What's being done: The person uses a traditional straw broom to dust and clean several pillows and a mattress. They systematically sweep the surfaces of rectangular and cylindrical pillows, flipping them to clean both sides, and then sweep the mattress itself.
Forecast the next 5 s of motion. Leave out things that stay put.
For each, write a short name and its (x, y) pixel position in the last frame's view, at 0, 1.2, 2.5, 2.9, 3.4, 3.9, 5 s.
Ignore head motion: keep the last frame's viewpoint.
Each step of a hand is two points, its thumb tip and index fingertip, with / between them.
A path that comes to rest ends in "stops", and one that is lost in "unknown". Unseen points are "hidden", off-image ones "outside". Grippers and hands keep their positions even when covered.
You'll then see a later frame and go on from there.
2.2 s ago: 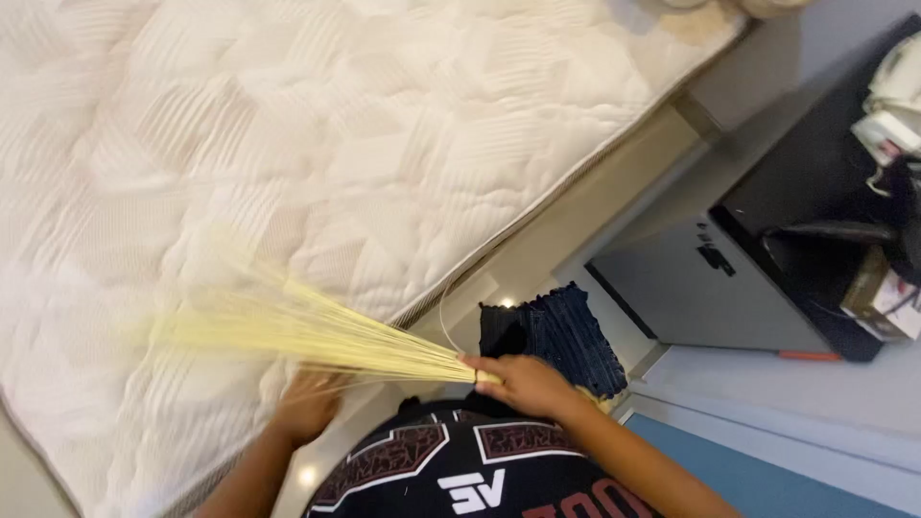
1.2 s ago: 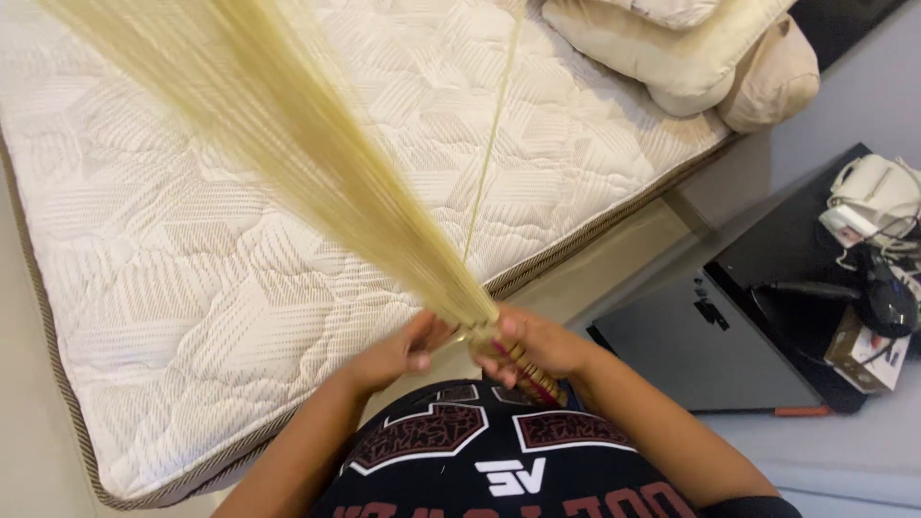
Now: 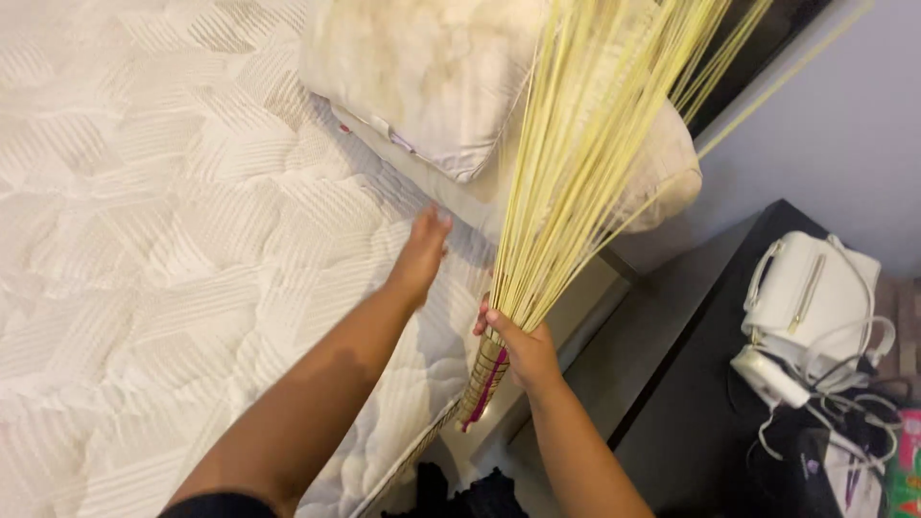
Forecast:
yellow straw broom: (558, 209) (415, 299) outside outside outside outside outside
stained beige rectangular pillow: (417, 72) (31, 506) outside stops
left hand: (446, 221)/(436, 205) outside outside outside outside outside outside
right hand: (491, 316)/(493, 286) (400, 438)/(403, 424) outside outside/(211, 495) outside/(119, 496) outside outside/(289, 466)

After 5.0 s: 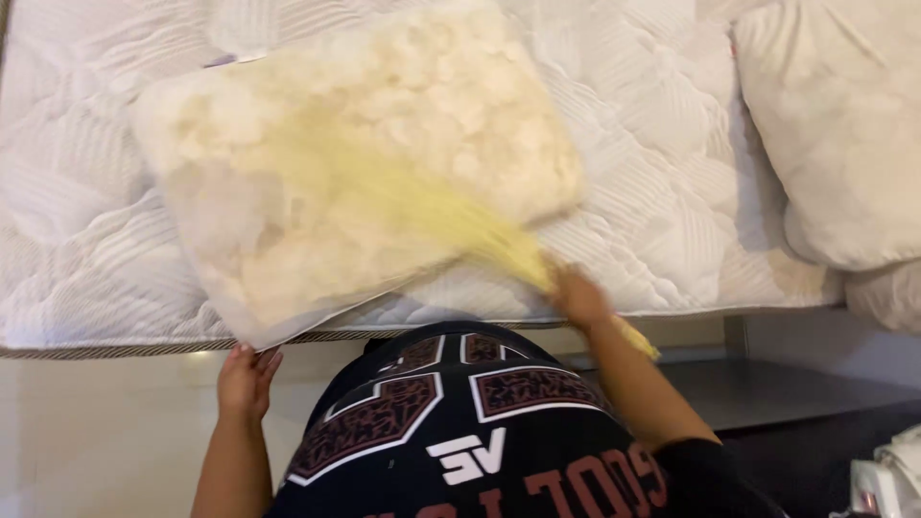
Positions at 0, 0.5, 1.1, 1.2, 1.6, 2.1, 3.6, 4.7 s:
yellow straw broom: (468, 227) (618, 151) outside outside (404, 113) (550, 106) (645, 234) (347, 277)
stained beige rectangular pillow: (360, 165) (371, 173) (360, 227) (352, 196) (361, 172) stops
left hand: (246, 346)/(254, 338) (268, 352)/(215, 315) outside outside (288, 256)/(245, 223) (308, 280)/(271, 246) (219, 323)/(212, 315) (204, 345)/(219, 339)
right hand: (540, 285)/(550, 254) (594, 224)/(587, 214) (750, 17)/outside outside (416, 200)/(450, 127) (519, 194)/(553, 167) (568, 292)/(619, 286) (417, 350)/(407, 290)

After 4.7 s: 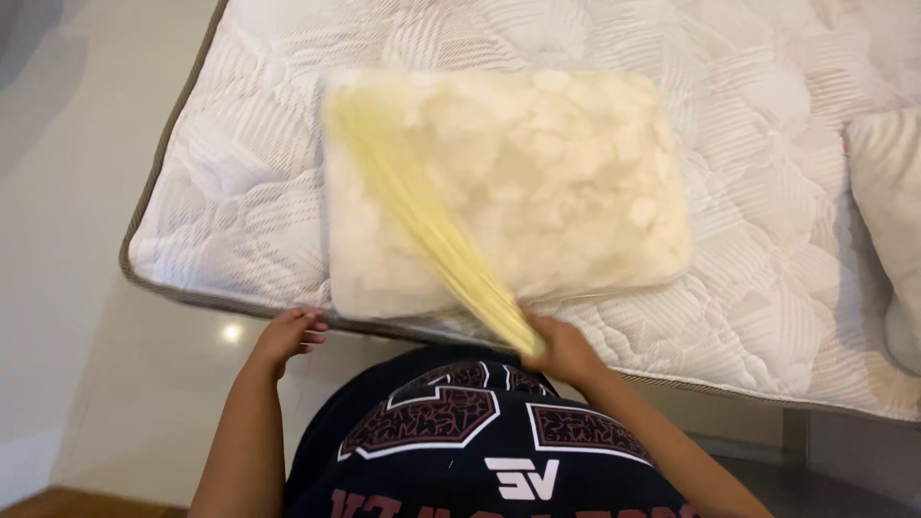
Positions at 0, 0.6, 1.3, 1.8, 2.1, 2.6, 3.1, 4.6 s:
yellow straw broom: (468, 281) (735, 191) outside (551, 29) (629, 172) (866, 264) outside (627, 277)
stained beige rectangular pillow: (504, 187) (490, 200) (454, 92) (335, 109) (354, 109) (392, 111) stops
cream pillow with red tag: (892, 223) (892, 223) (892, 223) (892, 223) (892, 223) (892, 223) (892, 223) (602, 207)
left hand: (311, 318)/(321, 317) (340, 202)/(302, 202) (299, 191)/(274, 170) (299, 224)/(292, 223) unknown
right hand: (521, 364)/(520, 305) (659, 273)/(665, 260) (714, 50)/(709, 16) (567, 145)/(552, 116) (632, 301)/(632, 258) (750, 363)/(782, 334) outside (694, 366)/(698, 307)

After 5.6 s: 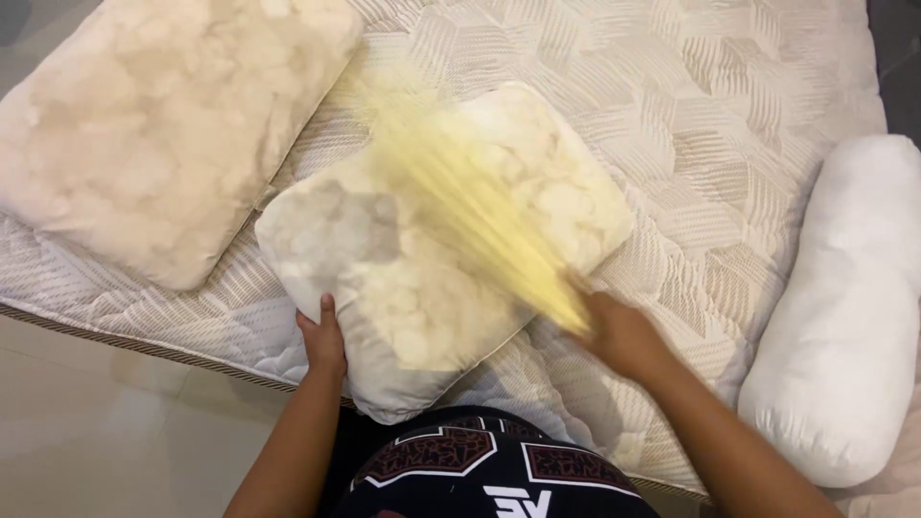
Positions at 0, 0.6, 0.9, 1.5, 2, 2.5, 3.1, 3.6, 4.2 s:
yellow straw broom: (511, 259) (443, 314) (667, 229) (662, 289) (685, 343) (622, 270) (524, 307) (358, 311) (589, 201)
left hand: (326, 288)/(301, 302) (330, 306)/(323, 302) (357, 365)/(356, 349) (352, 402)/(365, 367) (276, 311)/(287, 297) (286, 208)/(280, 216) (285, 300)/(275, 287) (284, 292)/(279, 279) (276, 295)/(282, 283)
right hand: (568, 334)/(574, 277) (499, 339)/(495, 282) (643, 274)/(679, 238) (639, 351)/(676, 322) (662, 391)/(697, 376) (573, 374)/(640, 341) (524, 393)/(563, 375) (395, 388)/(422, 327) (565, 284)/(629, 246)

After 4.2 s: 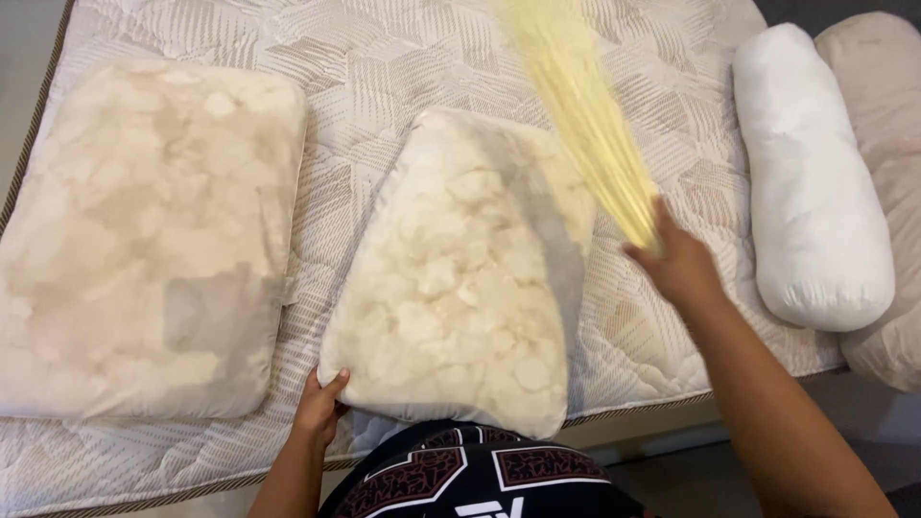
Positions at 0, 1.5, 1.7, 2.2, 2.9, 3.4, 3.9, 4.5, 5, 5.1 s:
yellow straw broom: (612, 173) (527, 298) (467, 360) (592, 339) (653, 297) (563, 302) (493, 303) (648, 234) outside (691, 218)
cream pillow with red tag: (460, 273) (462, 265) (467, 260) (451, 280) (459, 260) (461, 271) (460, 269) (478, 249) (539, 145) (496, 177)
left hand: (344, 372)/(339, 360) (342, 363)/(324, 355) (345, 363)/(325, 354) (339, 357)/(322, 352) (340, 360)/(320, 357) (338, 371)/(335, 359) (334, 367)/(336, 362) (412, 313)/(400, 278) (472, 374)/(474, 374) (444, 360)/(447, 366)
right hand: (623, 251)/(660, 198) (558, 393)/(582, 348) (558, 444)/(564, 392) (593, 428)/(627, 380) (634, 413)/(676, 375) (603, 369)/(617, 331) (543, 381)/(559, 325) (634, 308)/(609, 305) (657, 245)/(635, 246) (672, 257)/(654, 262)

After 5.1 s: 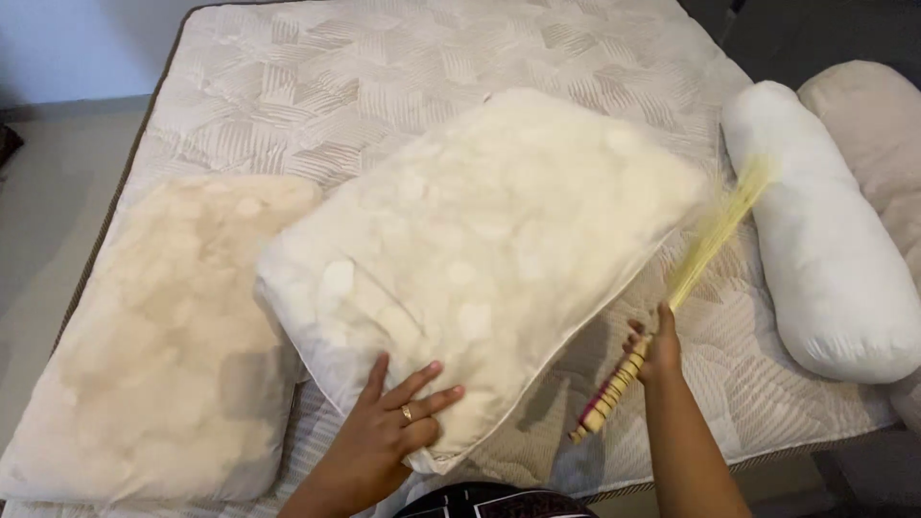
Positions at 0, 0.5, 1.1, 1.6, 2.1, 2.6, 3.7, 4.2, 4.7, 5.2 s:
yellow straw broom: (684, 281) (639, 306) (455, 429) (670, 383) (480, 426) (577, 311) (636, 255) (523, 312) (458, 409) (623, 293)
cream pillow with red tag: (475, 259) (449, 331) stops
left hand: (422, 442)/(424, 449) (386, 458)/(375, 433) (400, 501)/(370, 457) (408, 492)/(349, 432) (438, 467)/(366, 418) (438, 466)/(370, 423) (433, 476)/(366, 431) (433, 476)/(366, 430) (426, 476)/(367, 437) (423, 469)/(358, 423)
right hand: (670, 321)/(655, 326) (625, 405)/(630, 384) outside/(531, 450) (658, 411)/(685, 401) (556, 480)/(555, 416) (602, 410)/(620, 351) (635, 295)/(656, 265) (574, 344)/(573, 306) (540, 442)/(524, 389) (621, 393)/(652, 348)

